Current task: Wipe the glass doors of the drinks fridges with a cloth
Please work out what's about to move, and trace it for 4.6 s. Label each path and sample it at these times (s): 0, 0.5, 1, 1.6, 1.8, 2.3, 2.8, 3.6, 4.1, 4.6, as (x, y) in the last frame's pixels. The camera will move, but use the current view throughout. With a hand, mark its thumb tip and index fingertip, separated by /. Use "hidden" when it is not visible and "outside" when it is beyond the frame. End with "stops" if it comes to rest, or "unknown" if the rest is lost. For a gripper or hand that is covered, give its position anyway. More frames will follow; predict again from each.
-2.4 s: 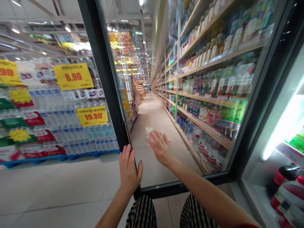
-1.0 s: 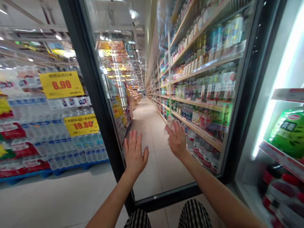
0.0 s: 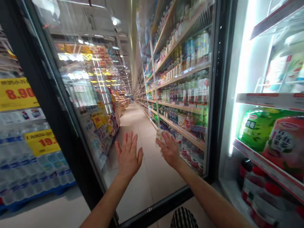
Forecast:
small white cloth: (161, 136) (186, 119) (210, 109) (186, 100) (167, 107) (158, 98) (106, 119) (73, 129) (71, 108) (68, 57)
left hand: (140, 148)/(137, 134) (145, 145)/(143, 131) (150, 138)/(150, 124) (142, 135)/(139, 120) (134, 136)/(129, 121) (116, 143)/(108, 127) (81, 139)/(51, 120) (59, 137)/(14, 116) (52, 123)/(5, 94) (41, 91)/outside
right hand: (169, 141)/(162, 134) (186, 131)/(183, 122) (199, 116)/(199, 106) (183, 114)/(180, 105) (167, 118)/(160, 109) (151, 120)/(145, 109) (119, 128)/(107, 124) (89, 132)/(76, 130) (88, 117)/(75, 114) (77, 87)/(63, 80)

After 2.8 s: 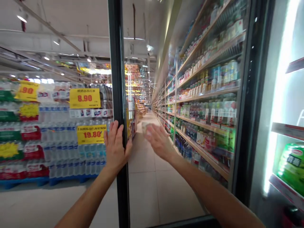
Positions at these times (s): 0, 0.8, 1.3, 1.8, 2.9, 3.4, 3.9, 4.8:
small white cloth: (146, 129) (127, 132) (129, 118) (136, 88) (188, 80) (184, 98) (217, 101) (218, 115)
left hand: (131, 140)/(124, 126) (122, 136)/(112, 121) (123, 127)/(113, 110) (122, 108)/(115, 90) (154, 104)/(151, 88) (163, 109)/(162, 95) (167, 111)/(166, 96) (173, 132)/(173, 119)
right hand: (154, 137)/(147, 132) (135, 136)/(128, 133) (137, 126)/(130, 123) (136, 106)/(130, 101) (182, 100)/(177, 90) (194, 106)/(188, 98) (216, 113)/(213, 104) (205, 127)/(203, 117)

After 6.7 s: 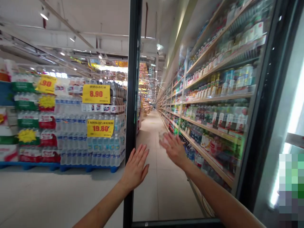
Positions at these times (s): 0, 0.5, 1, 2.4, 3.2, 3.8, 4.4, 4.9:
small white cloth: (163, 137) (147, 127) (155, 150) (231, 149) (229, 149) (225, 122) (192, 118) (205, 98)
left hand: (146, 163)/(149, 151) (133, 154)/(131, 141) (141, 156)/(140, 142) (182, 159)/(186, 148) (187, 157)/(191, 146) (180, 139)/(183, 128) (167, 129)/(169, 117) (157, 123)/(157, 110)
right hand: (168, 149)/(160, 144) (149, 147)/(143, 141) (161, 160)/(155, 155) (220, 158)/(222, 149) (221, 157)/(223, 147) (218, 135)/(216, 125) (198, 126)/(193, 118) (194, 112)/(193, 102)

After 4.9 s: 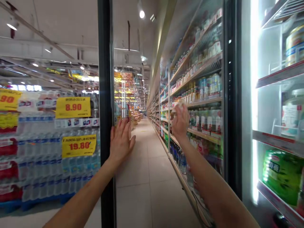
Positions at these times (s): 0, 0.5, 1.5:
small white cloth: (179, 106) (153, 98) (163, 93)
left hand: (135, 136)/(132, 122) (121, 127)/(115, 111) (133, 115)/(130, 100)
right hand: (171, 120)/(169, 110) (151, 112)/(146, 103) (168, 107)/(162, 100)

